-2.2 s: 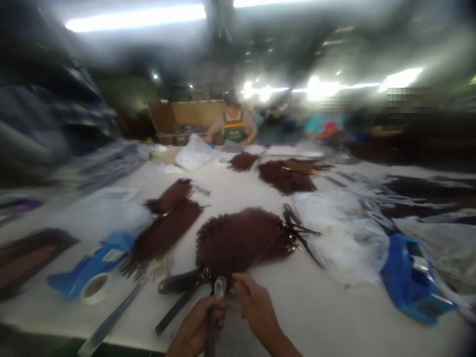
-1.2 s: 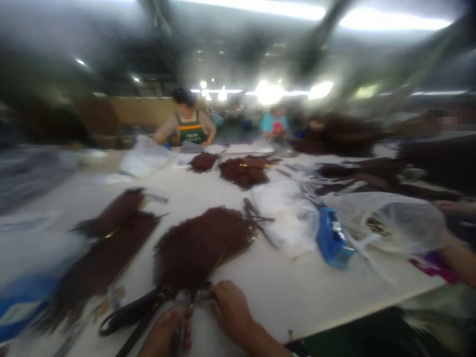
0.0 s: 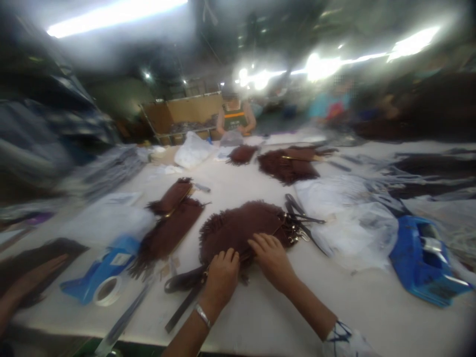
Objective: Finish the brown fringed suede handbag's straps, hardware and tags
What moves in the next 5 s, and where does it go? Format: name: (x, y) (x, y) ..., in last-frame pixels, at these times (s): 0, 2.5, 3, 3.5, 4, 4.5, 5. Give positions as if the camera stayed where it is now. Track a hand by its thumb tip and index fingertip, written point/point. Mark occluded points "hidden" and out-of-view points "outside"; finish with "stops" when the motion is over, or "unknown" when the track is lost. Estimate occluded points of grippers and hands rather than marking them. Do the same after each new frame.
brown fringed suede handbag: (242, 230) (247, 221) stops
left hand: (238, 264)/(239, 256) (419, 321)/(458, 327) outside outside outside outside outside
right hand: (255, 255)/(249, 242) outside outside outside outside outside outside

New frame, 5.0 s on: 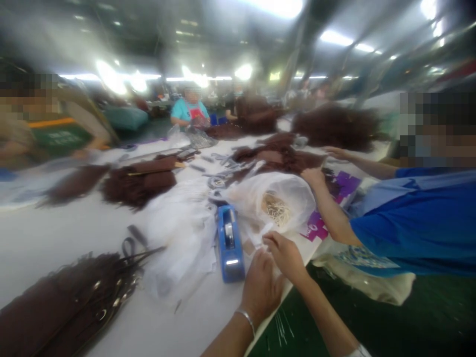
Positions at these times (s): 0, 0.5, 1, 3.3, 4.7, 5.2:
brown fringed suede handbag: (63, 300) (63, 300) (63, 300) (63, 300) (58, 319) (62, 316)
left hand: (281, 277)/(280, 260) (264, 265)/(261, 246) (269, 265)/(275, 251) outside outside outside
right hand: (269, 240)/(264, 242) (270, 270)/(264, 261) (257, 231)/(253, 231) unknown

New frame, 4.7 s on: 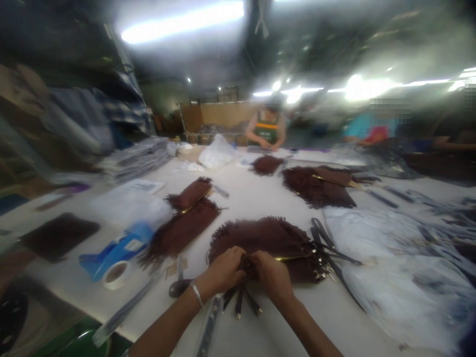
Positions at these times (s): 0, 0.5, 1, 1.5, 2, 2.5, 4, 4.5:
left hand: (240, 270)/(246, 260) (236, 255)/(243, 253) (236, 253)/(240, 248) (236, 253)/(240, 253) (235, 262)/(240, 255) (237, 262)/(241, 255) (237, 265)/(239, 259) (233, 264)/(238, 259)
right hand: (258, 258)/(253, 262) (256, 264)/(251, 265) (254, 256)/(251, 258) (250, 253)/(247, 258) stops

